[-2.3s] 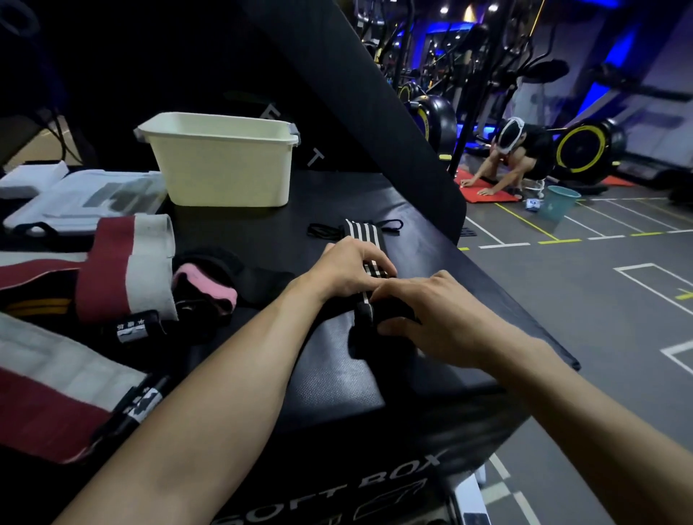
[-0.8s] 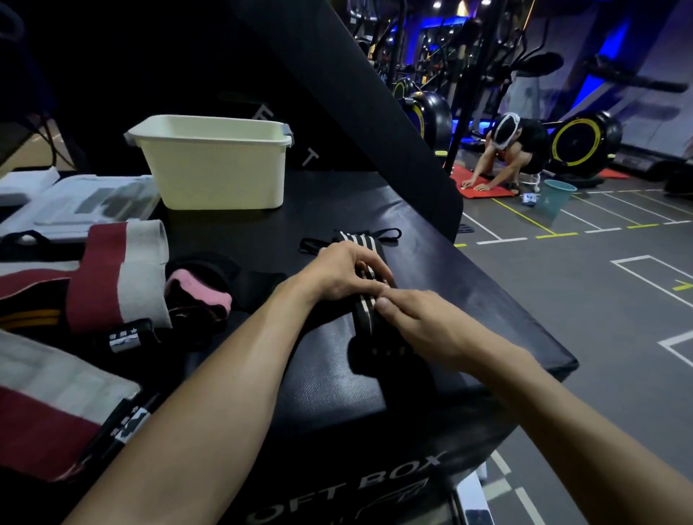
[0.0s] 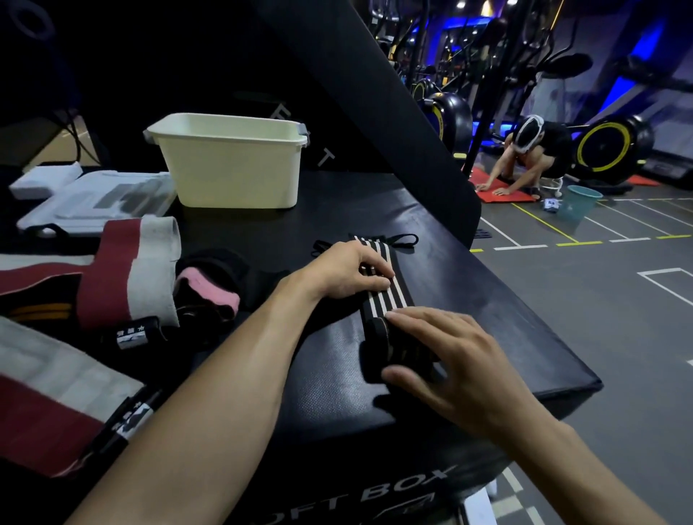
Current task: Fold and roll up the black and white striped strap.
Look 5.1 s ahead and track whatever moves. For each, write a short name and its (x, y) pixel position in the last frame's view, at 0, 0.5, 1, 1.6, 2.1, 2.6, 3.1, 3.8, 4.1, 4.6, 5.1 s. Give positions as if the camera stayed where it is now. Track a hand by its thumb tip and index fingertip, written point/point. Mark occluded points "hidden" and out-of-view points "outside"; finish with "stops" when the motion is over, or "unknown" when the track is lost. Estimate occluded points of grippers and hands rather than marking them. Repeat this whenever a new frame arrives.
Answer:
black and white striped strap: (388, 303) (386, 309) (389, 306) (389, 294) (387, 299) (387, 294) (379, 283) (400, 254) (424, 261) (431, 279) (439, 267)
left hand: (389, 284)/(392, 274) (393, 309)/(399, 289) (382, 287)/(387, 275) (373, 277)/(375, 250) (369, 278)/(372, 269) (364, 278)/(368, 270) (368, 279)/(370, 274) (382, 224)/(387, 241) (403, 258)/(404, 238) (429, 264)/(428, 254) (456, 242)/(435, 245)
right hand: (385, 366)/(386, 320) (388, 344)/(384, 317) (380, 282)/(377, 286) (385, 342)/(384, 294) (383, 337)/(385, 295) (377, 280)/(381, 288) (376, 301)/(375, 268) (388, 266)/(401, 241) (424, 258)/(415, 262) (460, 272)/(422, 266) (470, 261)/(425, 259)

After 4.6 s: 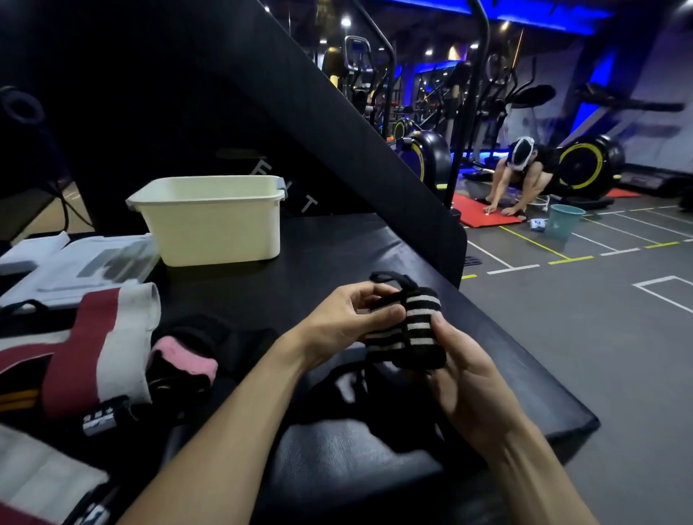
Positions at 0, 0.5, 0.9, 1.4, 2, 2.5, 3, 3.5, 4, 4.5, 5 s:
black and white striped strap: (407, 327) (412, 315) (414, 321) (422, 318) (432, 318) (404, 354) (406, 361) (405, 355) (397, 327) (412, 323) (414, 327)
left hand: (402, 312)/(402, 300) (420, 293)/(408, 292) (395, 309)/(412, 288) (410, 329)/(410, 283) (404, 362)/(406, 288) (391, 340)/(398, 319) (384, 371)/(405, 317) (386, 371)/(404, 329) (404, 319)/(401, 293) (405, 313)/(404, 284) (410, 310)/(408, 293)
right hand: (433, 319)/(397, 314) (443, 305)/(398, 307) (450, 308)/(400, 314) (446, 307)/(406, 313) (415, 319)/(446, 295) (392, 389)/(392, 333) (404, 372)/(413, 336) (405, 380)/(409, 333) (422, 329)/(419, 316) (420, 345)/(425, 312) (426, 340)/(417, 318)

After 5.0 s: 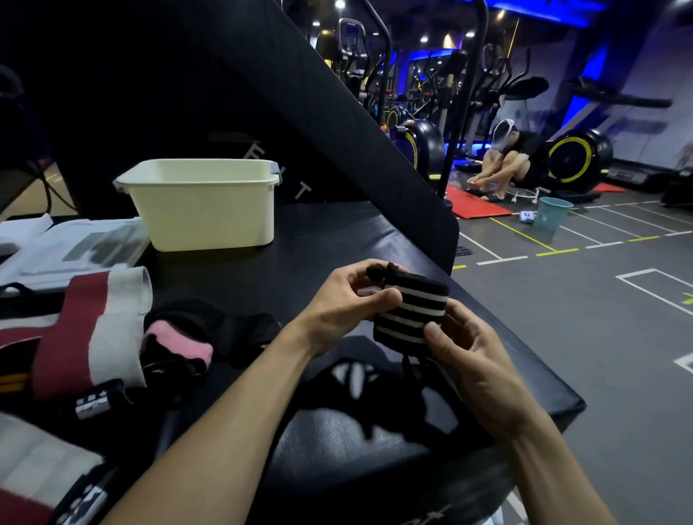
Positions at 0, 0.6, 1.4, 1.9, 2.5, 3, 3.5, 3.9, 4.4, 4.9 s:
black and white striped strap: (412, 312) (405, 306) (425, 308) (439, 309) (433, 312) (421, 300) (410, 304) (401, 294) (417, 296) (425, 299)
left hand: (409, 295)/(405, 279) (412, 301)/(392, 281) (396, 298)/(402, 283) (381, 294)/(399, 289) (374, 263)/(384, 263) (388, 249)/(395, 270) (395, 275)/(408, 277) (376, 250)/(384, 272) (389, 256)/(396, 276) (397, 275)/(407, 289)
right hand: (424, 324)/(414, 304) (400, 317)/(406, 291) (422, 322)/(425, 294) (422, 326)/(451, 290) (417, 331)/(444, 291) (431, 310)/(419, 288) (440, 293)/(396, 289) (420, 290)/(411, 287) (395, 305)/(409, 286) (433, 306)/(441, 283)

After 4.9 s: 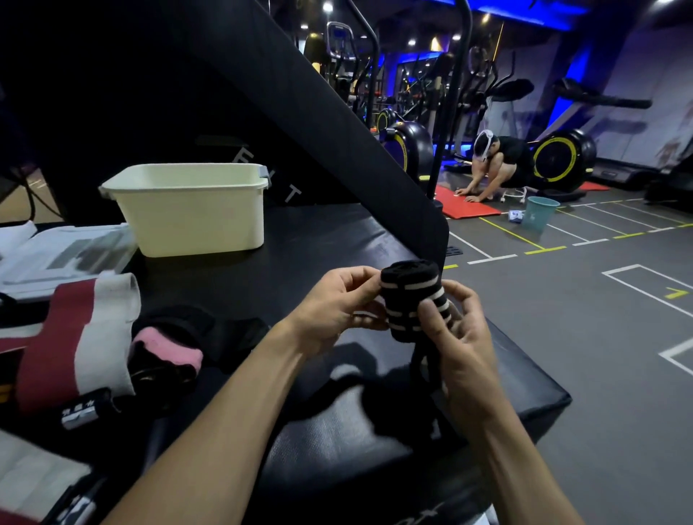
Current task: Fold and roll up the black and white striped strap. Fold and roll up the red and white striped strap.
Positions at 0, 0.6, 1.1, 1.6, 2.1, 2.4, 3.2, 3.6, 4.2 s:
black and white striped strap: (414, 300) (414, 311) (408, 311) (377, 284) (379, 283) (393, 307) (402, 343) (386, 295) (375, 290)
left hand: (386, 277)/(396, 290) (390, 291)/(399, 293) (405, 291)/(413, 282) (383, 273)/(380, 262) (372, 259)/(396, 275) (388, 276)/(402, 309) (406, 317)/(417, 328) (382, 280)/(391, 261) (378, 287)/(367, 260)
right hand: (420, 306)/(429, 284) (434, 305)/(413, 284) (399, 316)/(419, 289) (449, 303)/(447, 300) (422, 300)/(413, 311) (430, 292)/(424, 300) (420, 312)/(421, 320) (407, 282)/(398, 283) (390, 307)/(380, 286)

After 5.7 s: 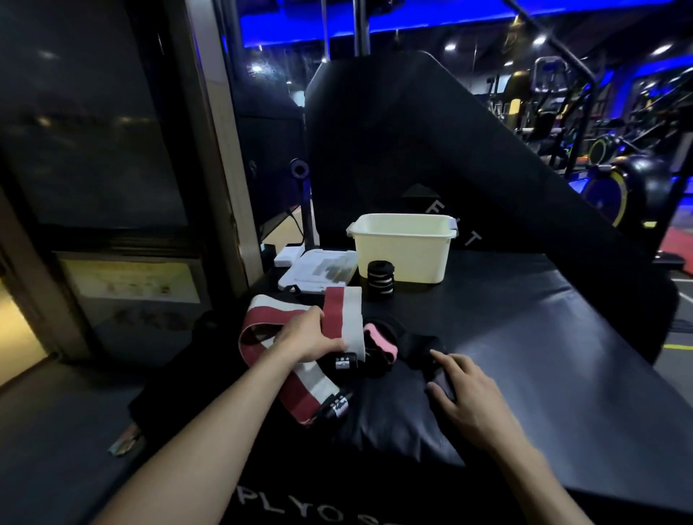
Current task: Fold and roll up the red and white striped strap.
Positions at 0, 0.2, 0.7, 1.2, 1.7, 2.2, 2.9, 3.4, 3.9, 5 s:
red and white striped strap: (342, 322) (342, 316) (380, 277) (411, 324) (465, 343) (503, 327) (523, 332) (525, 355) (527, 376) (522, 367)
left hand: (348, 343)/(326, 323) (342, 324)/(334, 306) (361, 210)/(367, 222) (388, 233)/(393, 243) (426, 280)/(425, 261) (489, 203)/(494, 230) (512, 287)/(488, 256) (510, 340)/(514, 340) (498, 361)/(510, 360) (279, 290)/(278, 293)
right hand: (430, 384)/(434, 350) (429, 388)/(431, 358) (401, 269)/(406, 234) (452, 323)/(447, 308) (519, 414)/(544, 430) (523, 289)/(518, 284) (558, 245)/(555, 234) (542, 300)/(529, 296) (506, 340)/(512, 348) (353, 357)/(341, 324)

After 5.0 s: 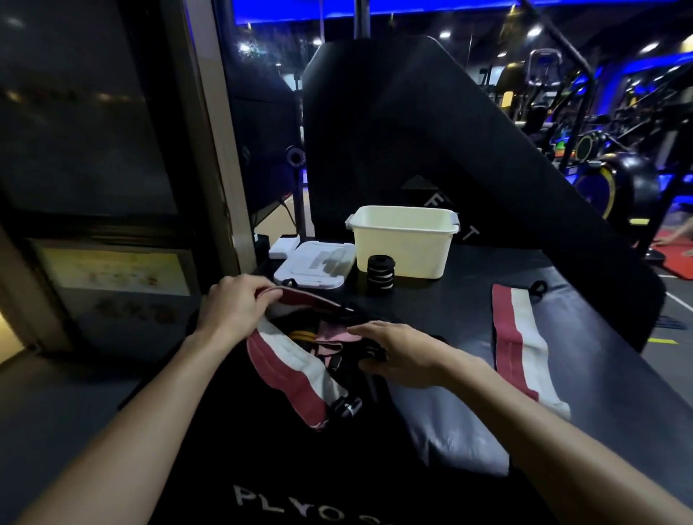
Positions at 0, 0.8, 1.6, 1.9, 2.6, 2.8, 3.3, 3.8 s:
red and white striped strap: (276, 341) (415, 308) (479, 304) (485, 321) (533, 340) (529, 355) (530, 353) (526, 357)
left hand: (281, 287)/(279, 290) (432, 262)/(443, 274) (444, 356)/(442, 333) (444, 382)/(436, 361) (517, 346)/(521, 346) (517, 370)/(521, 367) (519, 374)/(519, 374) (517, 384)/(516, 382)
right hand: (361, 359)/(347, 323) (441, 256)/(426, 284) (511, 285)/(517, 252) (525, 292)/(534, 257) (550, 306)/(527, 288) (544, 326)/(537, 318) (537, 312)/(522, 279) (513, 308)/(522, 301)

